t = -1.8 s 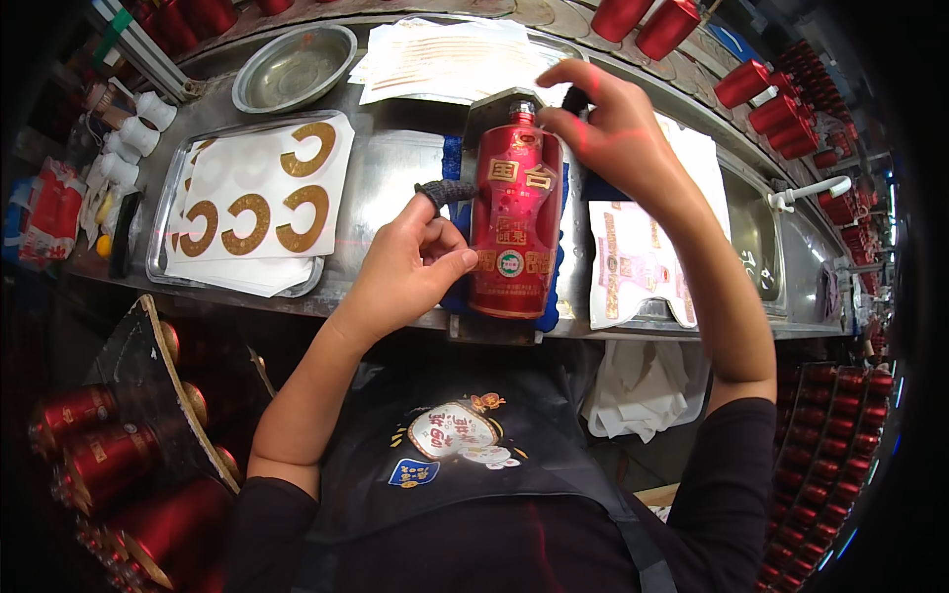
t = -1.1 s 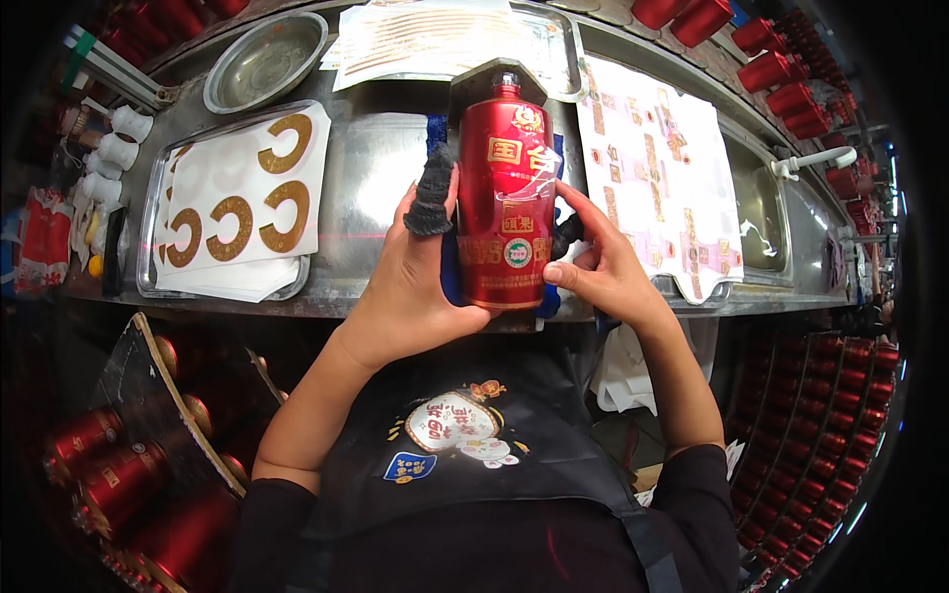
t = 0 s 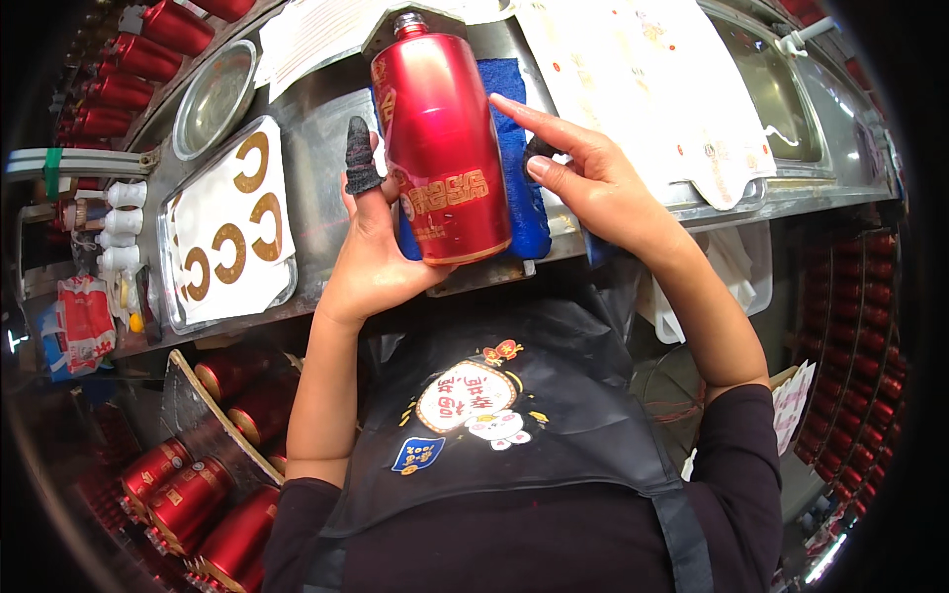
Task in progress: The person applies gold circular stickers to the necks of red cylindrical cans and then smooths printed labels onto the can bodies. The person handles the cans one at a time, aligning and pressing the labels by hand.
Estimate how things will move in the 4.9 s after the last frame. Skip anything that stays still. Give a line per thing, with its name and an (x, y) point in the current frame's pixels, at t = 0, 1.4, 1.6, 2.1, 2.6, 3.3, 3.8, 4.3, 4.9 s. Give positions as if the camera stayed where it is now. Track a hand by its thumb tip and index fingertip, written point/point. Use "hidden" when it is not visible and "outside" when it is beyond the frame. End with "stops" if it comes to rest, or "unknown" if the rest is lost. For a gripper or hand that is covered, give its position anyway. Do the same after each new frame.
red bottle: (442, 145) (433, 151) (437, 151) (453, 142) (471, 133) (461, 139) (446, 142) stops
blue squeegee card: (598, 246) hidden hidden hidden (625, 234) (602, 227) (594, 240) (567, 210) (588, 239)
left hand: (463, 255)/(394, 150) (469, 263)/(388, 149) (465, 257)/(367, 140) (489, 264)/(421, 148) (497, 244)/(410, 136) (460, 226)/(357, 138) (414, 216)/(359, 143) (416, 202)/(380, 151) (419, 199)/(365, 139)
right hand: (526, 162)/(496, 101) (493, 261)/(494, 166) (507, 230)/(512, 144) (519, 197)/(516, 128) (545, 193)/(540, 121) (520, 190)/(526, 96) (508, 204)/(517, 78) (467, 171)/(444, 64) (502, 215)/(483, 99)

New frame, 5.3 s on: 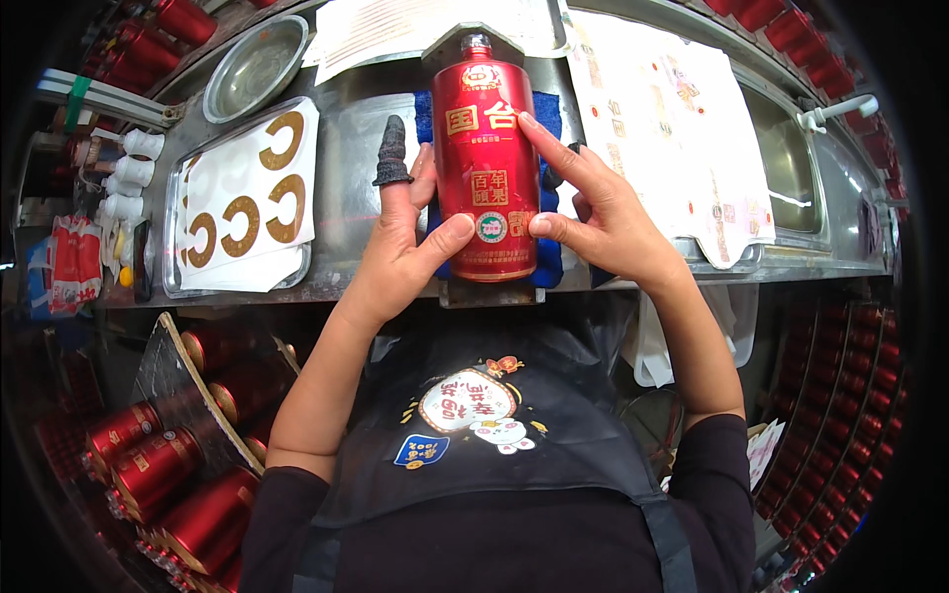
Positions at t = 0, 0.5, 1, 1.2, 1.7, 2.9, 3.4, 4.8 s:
left hand: (470, 217)/(412, 135) (499, 241)/(470, 126) (497, 232)/(459, 114) (494, 238)/(456, 117) (501, 237)/(460, 116) (484, 238)/(431, 126) (460, 211)/(417, 108) (485, 219)/(459, 112)
right hand: (527, 230)/(528, 126) (512, 242)/(501, 140) (515, 238)/(516, 123) (520, 231)/(516, 116) (519, 224)/(516, 113) (542, 208)/(552, 103) (529, 221)/(539, 106) (522, 212)/(522, 99)

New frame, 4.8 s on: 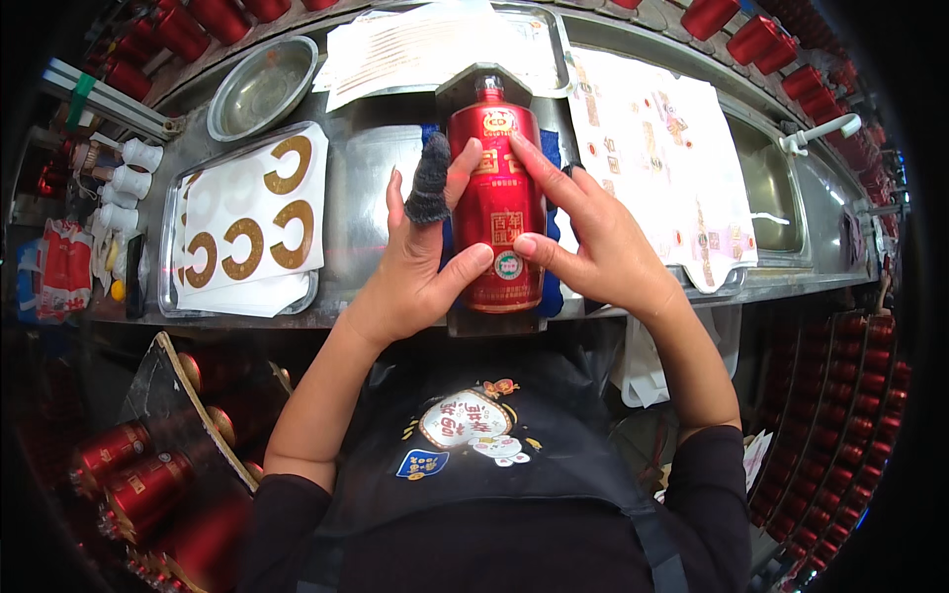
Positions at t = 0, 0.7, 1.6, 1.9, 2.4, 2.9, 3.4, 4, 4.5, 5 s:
blue squeegee card: hidden (606, 300) (605, 304) (608, 299) (601, 211) (564, 199) (581, 191) (535, 90) (547, 149) (551, 153)
left hand: (488, 253)/(468, 152) (468, 249)/(424, 155) (476, 275)/(434, 172) (477, 277)/(434, 173) (491, 278)/(466, 167) (499, 277)/(471, 165) (494, 277)/(461, 166) (506, 303)/(442, 183) (510, 302)/(445, 182) (507, 297)/(448, 178)
right hand: (521, 246)/(524, 140) (532, 261)/(543, 167) (530, 269)/(541, 165) (542, 244)/(546, 168) (601, 207)/(603, 158) (504, 121)/(549, 128) (545, 113)/(556, 129) (534, 98)/(528, 65) (534, 118)/(539, 82) (569, 137)/(584, 113)

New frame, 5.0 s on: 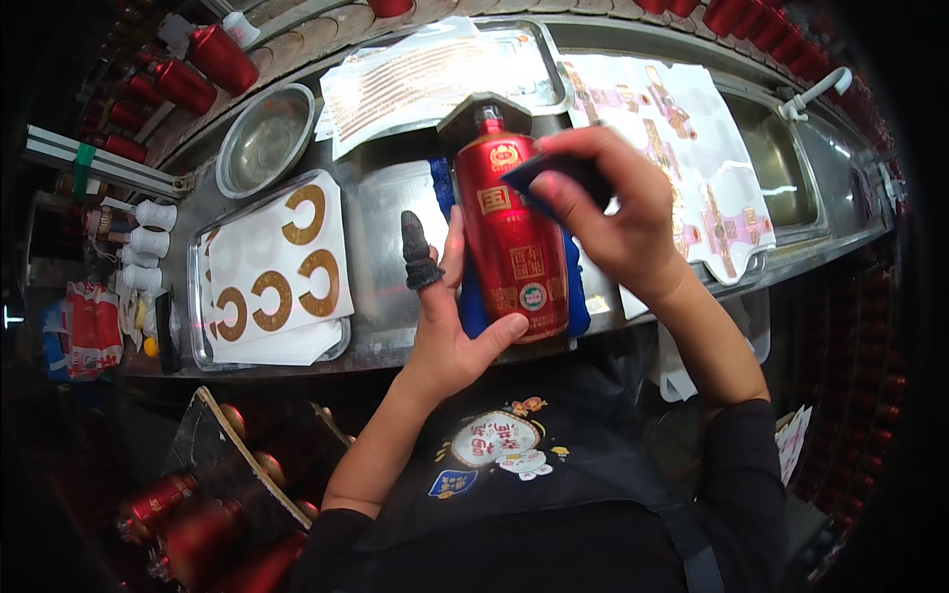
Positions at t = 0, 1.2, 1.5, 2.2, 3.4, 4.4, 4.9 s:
blue squeegee card: (546, 181) (520, 117) (548, 267) (569, 301) (580, 292) (545, 309) (523, 125)
left hand: (524, 321)/(454, 216) (489, 338)/(454, 226) (539, 330)/(463, 218) (533, 332)/(463, 214) (523, 318)/(497, 284) (534, 318)/(469, 249) (548, 328)/(483, 240)
right hand: (560, 162)/(571, 136) (512, 159)/(517, 135) (540, 282)/(538, 262) (591, 280)/(607, 269) (565, 296)/(578, 282) (554, 323)/(543, 316) (525, 140)/(531, 120)

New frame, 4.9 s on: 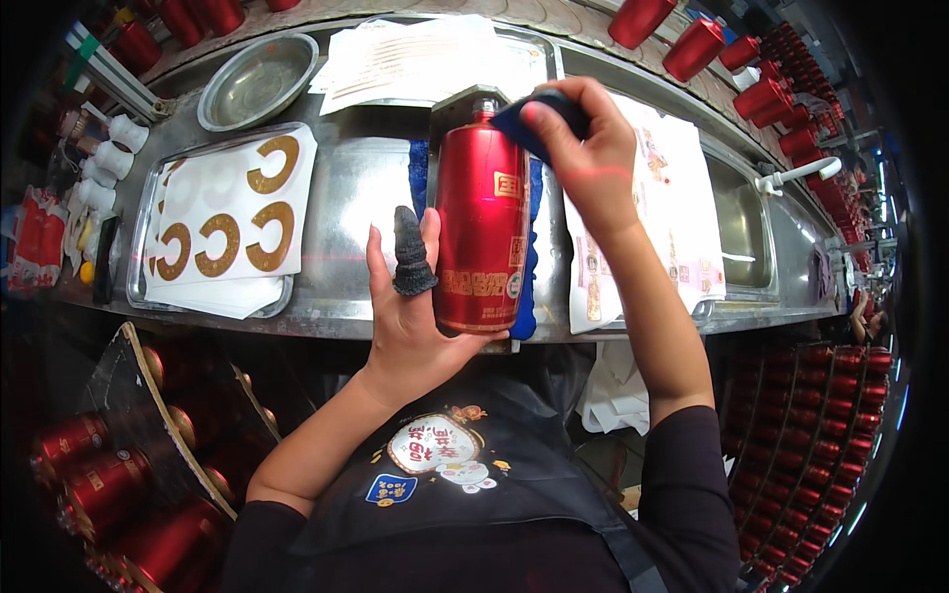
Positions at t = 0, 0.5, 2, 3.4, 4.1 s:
red bottle: (480, 222) (482, 226) (459, 240) (70, 403) hidden
blue squeegee card: (531, 125) (515, 277) (593, 267) hidden hidden
left hand: (502, 331)/(461, 224) (481, 339)/(436, 222) (429, 206)/(422, 202) unknown
right hand: (528, 139)/(540, 122) (511, 245)/(524, 225) (580, 267)/(589, 252) (490, 324)/(454, 206) (522, 316)/(514, 217)

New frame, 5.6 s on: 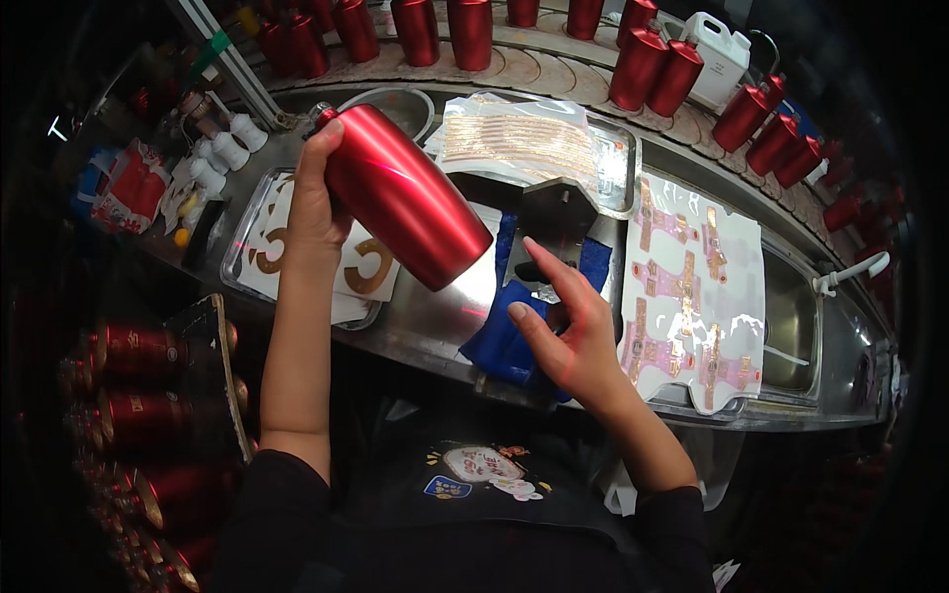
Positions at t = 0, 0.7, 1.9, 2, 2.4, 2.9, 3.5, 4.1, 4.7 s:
red bottle: (403, 196) (465, 264) (477, 282) (478, 282) (478, 285) (475, 281) (455, 299) stops
blue squeegee card: hidden hidden hidden hidden hidden hidden (527, 439) (534, 386) (526, 344)
gold C-shaped sticker: (398, 199) (398, 199) (321, 199) (322, 201) (321, 195) (288, 195) (531, 199) (529, 293) (506, 267)
left hand: (333, 125)/(351, 122) (391, 243)/(369, 234) (306, 217)/(264, 203) (307, 215)/(264, 202) (307, 212)/(264, 201) (271, 194)/(254, 187) (485, 250)/(434, 148) (447, 343)/(404, 299) (438, 292)/(398, 235)
right hand: (516, 319)/(532, 248) (451, 307)/(485, 225) (472, 338)/(487, 248) (474, 338)/(488, 247) (483, 331)/(490, 271) (465, 332)/(494, 245) (521, 372)/(513, 315) (527, 317)/(540, 261) (510, 282)/(544, 211)

